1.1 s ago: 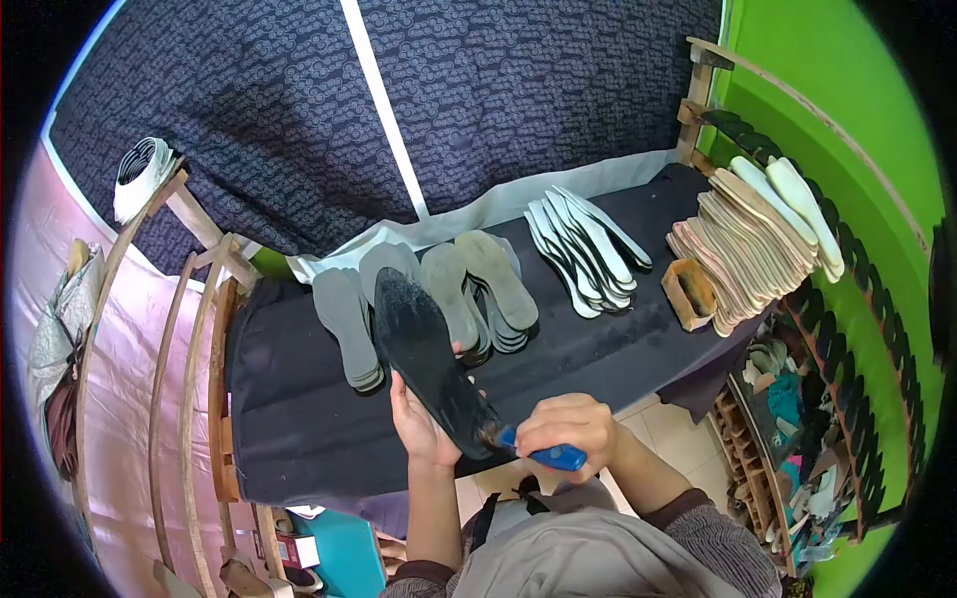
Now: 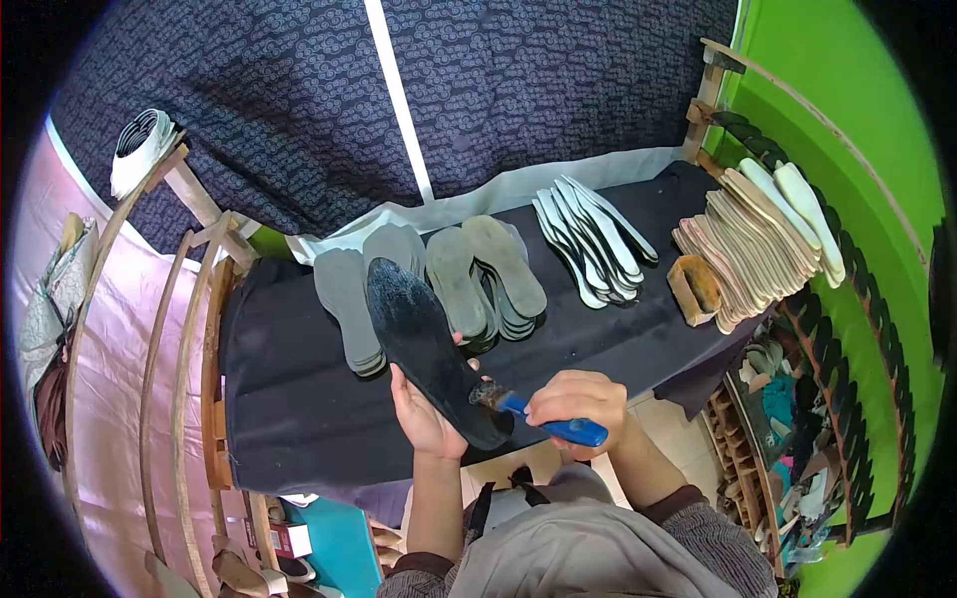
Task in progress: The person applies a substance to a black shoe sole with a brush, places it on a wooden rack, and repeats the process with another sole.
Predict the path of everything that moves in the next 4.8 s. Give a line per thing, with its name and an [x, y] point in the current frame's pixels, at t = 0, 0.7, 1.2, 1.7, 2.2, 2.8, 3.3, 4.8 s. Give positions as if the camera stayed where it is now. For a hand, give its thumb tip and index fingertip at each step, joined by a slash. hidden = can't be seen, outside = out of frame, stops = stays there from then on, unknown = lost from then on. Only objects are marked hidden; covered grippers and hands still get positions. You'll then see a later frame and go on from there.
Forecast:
black shoe sole: [429, 356] [439, 357] [427, 365] [413, 377] [431, 362] [429, 368] [437, 362] [809, 296]
blue-handled brush: [535, 413] [515, 433] [555, 440] [548, 445] [508, 434] [579, 426] [581, 404] hidden
left hand: [393, 364]/[429, 329] [409, 372]/[446, 338] [395, 376]/[421, 338] [375, 395]/[397, 349] [403, 391]/[438, 347] [391, 385]/[424, 341] [399, 370]/[427, 333] [782, 270]/[806, 292]
right hand: [542, 435]/[535, 421] [525, 457]/[513, 439] [561, 454]/[553, 436] [551, 462]/[541, 448] [513, 457]/[506, 435] [576, 451]/[574, 430] [574, 428]/[577, 405] [815, 372]/[837, 342]

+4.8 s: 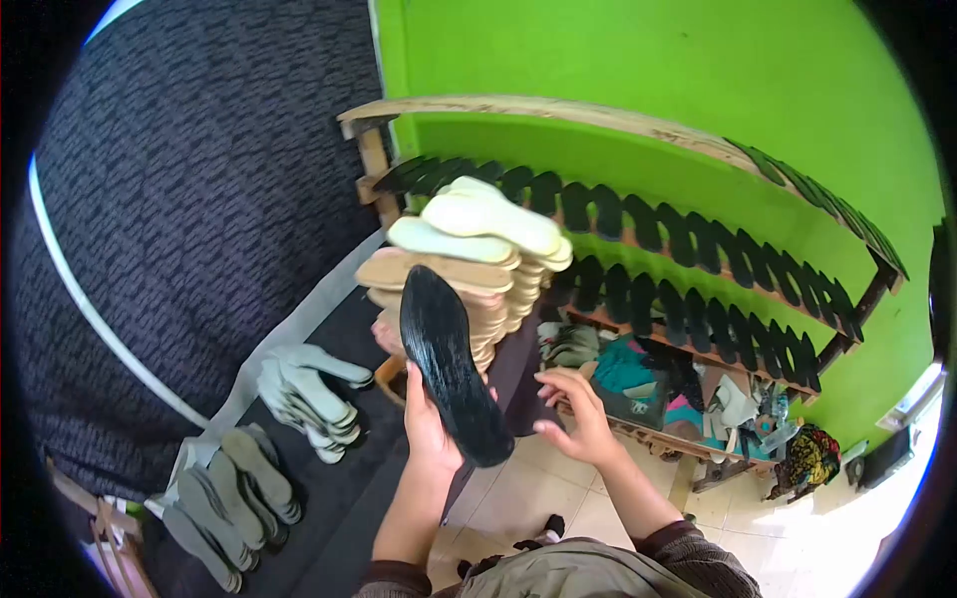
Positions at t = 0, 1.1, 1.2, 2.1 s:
black shoe sole: [452, 368] [725, 144] [718, 148] [730, 138]
left hand: [407, 363]/[458, 357] [711, 134]/[697, 123] [705, 136]/[688, 129] [704, 135]/[697, 122]
right hand: [533, 423]/[540, 377] [745, 188]/[764, 176] [744, 182]/[763, 172] [738, 180]/[754, 172]

